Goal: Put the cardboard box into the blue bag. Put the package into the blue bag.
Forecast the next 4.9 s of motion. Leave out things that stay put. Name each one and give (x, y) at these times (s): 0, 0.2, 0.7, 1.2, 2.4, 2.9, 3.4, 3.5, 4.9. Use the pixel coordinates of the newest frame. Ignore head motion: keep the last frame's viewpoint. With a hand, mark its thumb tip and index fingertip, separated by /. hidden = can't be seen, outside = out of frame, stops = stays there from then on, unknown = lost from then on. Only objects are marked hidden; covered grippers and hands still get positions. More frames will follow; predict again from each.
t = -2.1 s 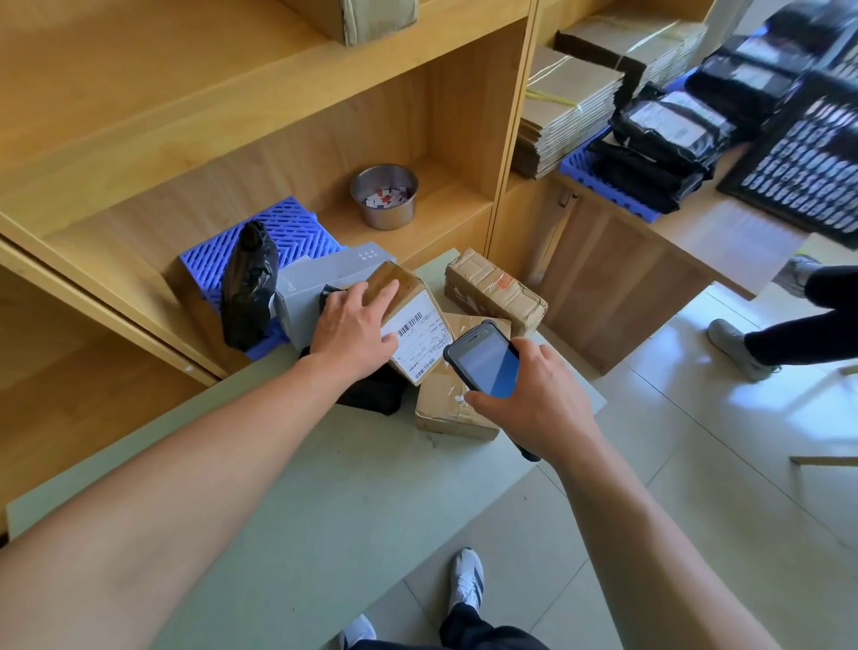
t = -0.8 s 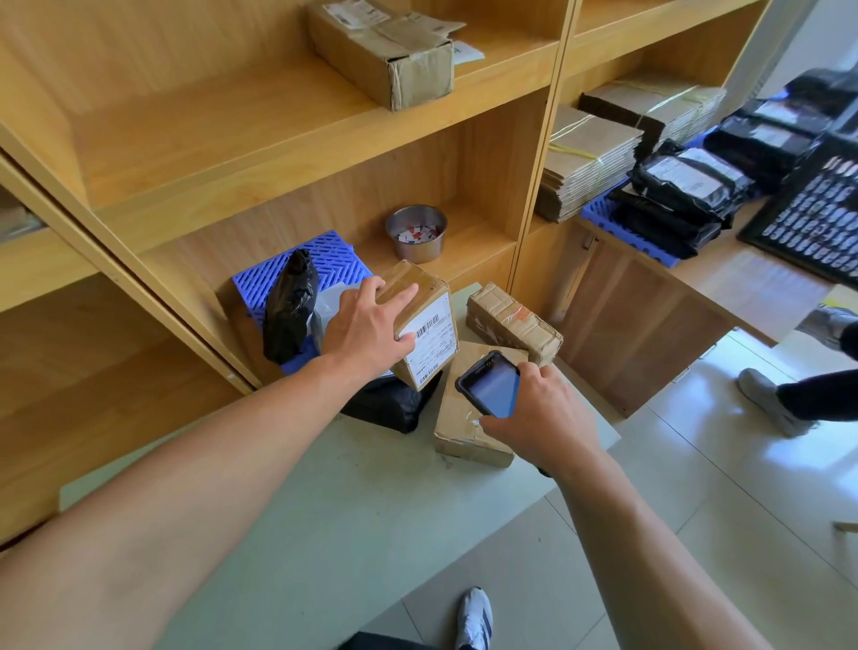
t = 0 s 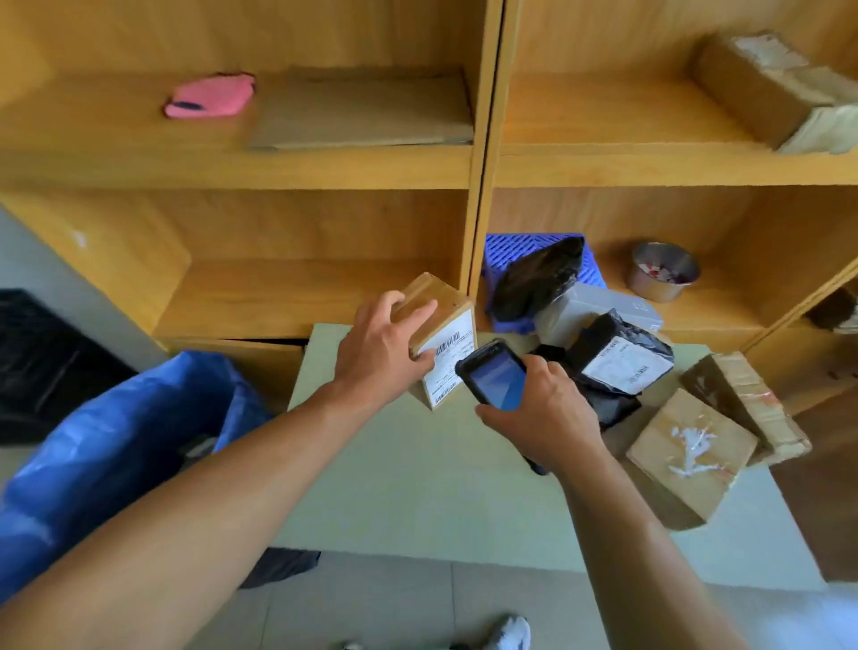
black handheld scanner: (497, 379) (363, 385) (120, 431) (74, 402) (74, 451) (62, 416) (240, 420) (309, 439) (745, 444)
small cardboard box with white label: (437, 335) (302, 355) outside outside (158, 552) stops
left hand: (431, 352)/(431, 300) (287, 370)/(278, 318) outside outside (26, 546)/(19, 512) outside (179, 396)/(190, 344) (241, 399)/(255, 343) (631, 348)/(641, 305)
right hand: (477, 403)/(521, 362) (340, 414)/(385, 365) (95, 471)/(146, 408) (47, 433)/(95, 373) (51, 479)/(94, 419) (27, 450)/(95, 389) (205, 453)/(276, 395) (270, 470)/(346, 413) (708, 452)/(779, 437)

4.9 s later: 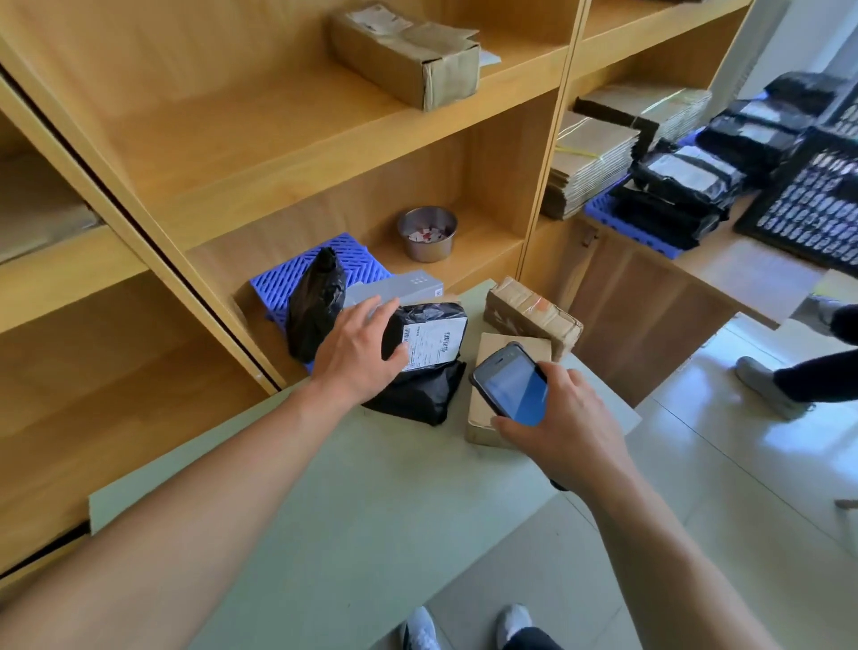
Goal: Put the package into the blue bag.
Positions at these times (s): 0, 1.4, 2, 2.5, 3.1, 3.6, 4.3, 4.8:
black handheld scanner: (515, 386) (522, 340) (501, 342) (317, 472) outside outside outside outside
boxy black package with white label: (425, 336) (405, 296) (368, 315) (142, 561) outside outside outside outside
left hand: (402, 344)/(391, 299) (379, 273)/(382, 262) (334, 292)/(337, 273) (68, 563)/(60, 550) unknown
right hand: (491, 415)/(535, 361) (519, 366)/(539, 327) (496, 371)/(515, 318) (321, 519)/(324, 431) outside outside outside outside

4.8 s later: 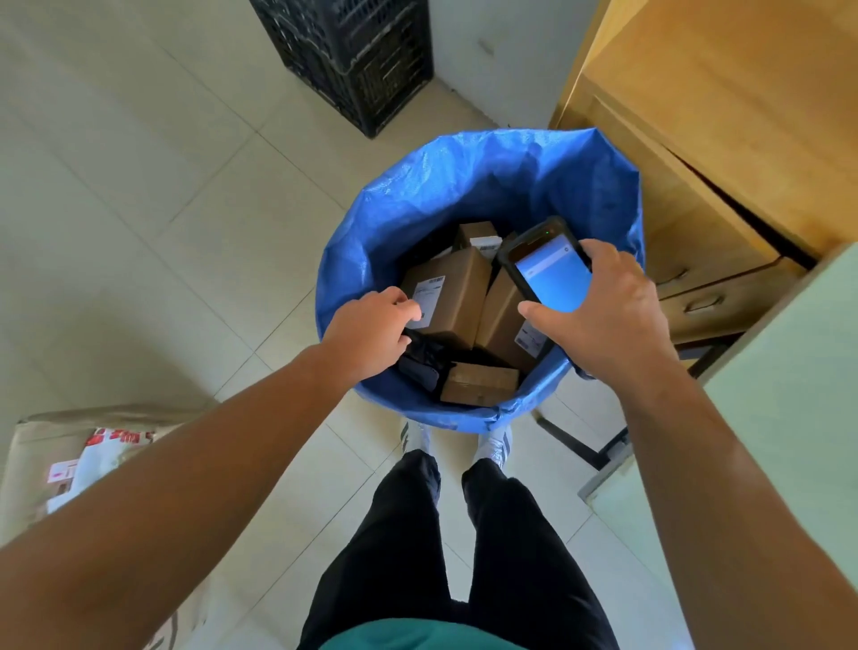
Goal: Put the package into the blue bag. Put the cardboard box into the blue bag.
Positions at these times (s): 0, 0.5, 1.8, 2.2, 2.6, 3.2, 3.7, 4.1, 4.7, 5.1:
black handheld scanner: (551, 271) (785, 280) hidden outside outside outside outside outside outside outside
left hand: (410, 331)/(416, 310) (502, 261)/(520, 223) outside outside outside outside outside outside outside outside
right hand: (522, 302)/(584, 239) (701, 330)/(857, 248) unknown

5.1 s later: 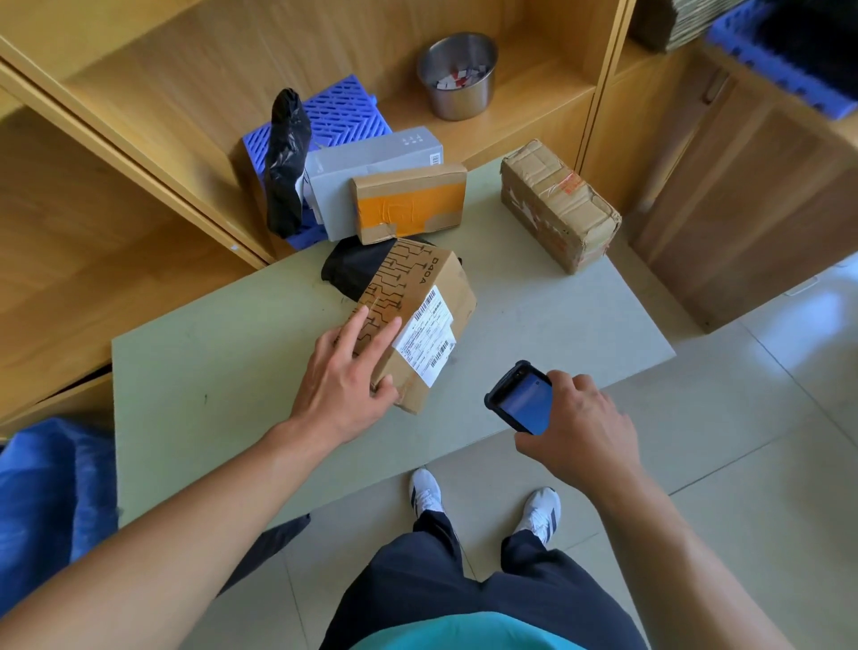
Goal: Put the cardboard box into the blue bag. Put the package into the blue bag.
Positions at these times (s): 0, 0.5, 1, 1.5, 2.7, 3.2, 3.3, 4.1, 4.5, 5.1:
black handheld scanner: (524, 399) (458, 406) (179, 500) outside outside outside outside outside outside outside
cardboard box with circuit pattern: (416, 322) (360, 336) (116, 458) outside outside (21, 579) (31, 574) (70, 579) stops
left hand: (383, 380)/(390, 318) (321, 413)/(312, 347) (36, 576)/(24, 515) outside outside outside outside outside outside outside
right hand: (519, 431)/(550, 390) (459, 442)/(482, 387) (171, 549)/(203, 469) outside outside outside outside outside outside outside

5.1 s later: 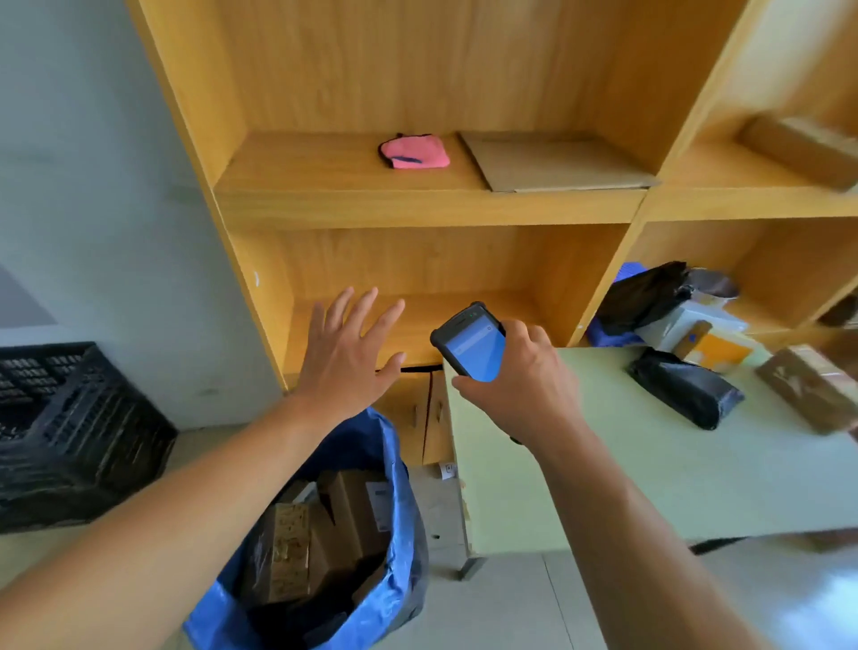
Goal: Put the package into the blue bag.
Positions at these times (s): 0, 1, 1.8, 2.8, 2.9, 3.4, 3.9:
black handheld scanner: (473, 346) outside (857, 329) (786, 307) (785, 310) (784, 293) (761, 306)
left hand: (401, 351)/(395, 306) (796, 376)/(783, 330) (735, 311)/(730, 275) (703, 298)/(695, 279) (682, 299)/(683, 287) (670, 272)/(672, 259) (663, 269)/(669, 253)
right hand: (453, 375)/(498, 330) outside (840, 342)/outside (782, 315)/(794, 298) (783, 319)/(792, 303) (785, 303)/(789, 287) (770, 320)/(761, 300)

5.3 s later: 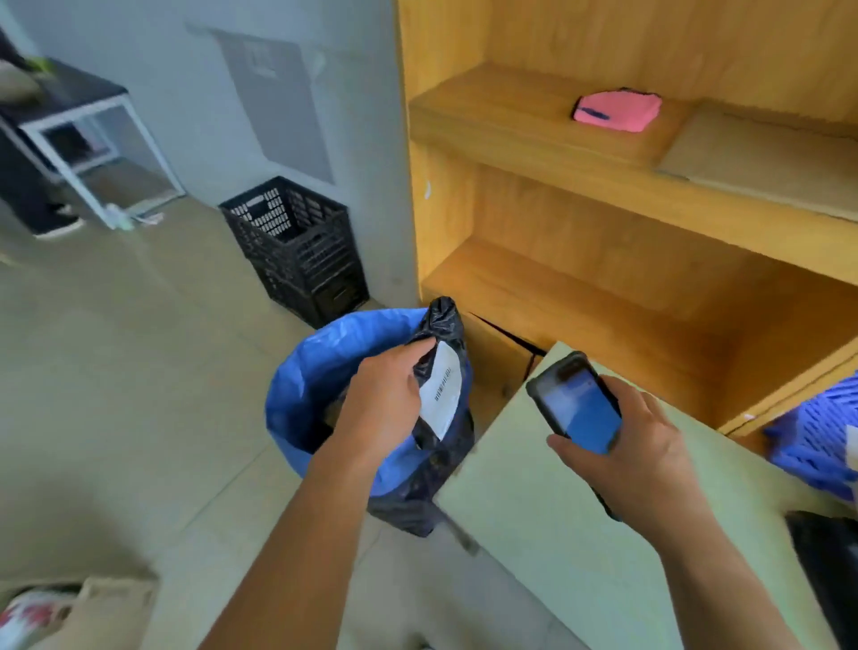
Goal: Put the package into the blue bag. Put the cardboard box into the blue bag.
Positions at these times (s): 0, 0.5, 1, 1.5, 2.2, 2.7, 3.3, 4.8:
black handheld scanner: (579, 406) (443, 396) (416, 370) (411, 382) (426, 376) (421, 338) (551, 393) outside
crinkled black plastic package: (438, 373) (289, 377) (290, 368) (346, 360) (401, 336) (401, 336) hidden hidden
left hand: (407, 361)/(428, 330) (255, 394)/(271, 358) (261, 395)/(273, 365) (336, 376)/(342, 358) (391, 354)/(385, 329) (372, 321)/(366, 306) (460, 283)/(465, 242) outside
right hand: (549, 439)/(597, 381) (426, 430)/(449, 376) (399, 394)/(425, 351) (396, 399)/(420, 368) (409, 389)/(439, 363) (400, 353)/(437, 323) (510, 405)/(585, 380) outside

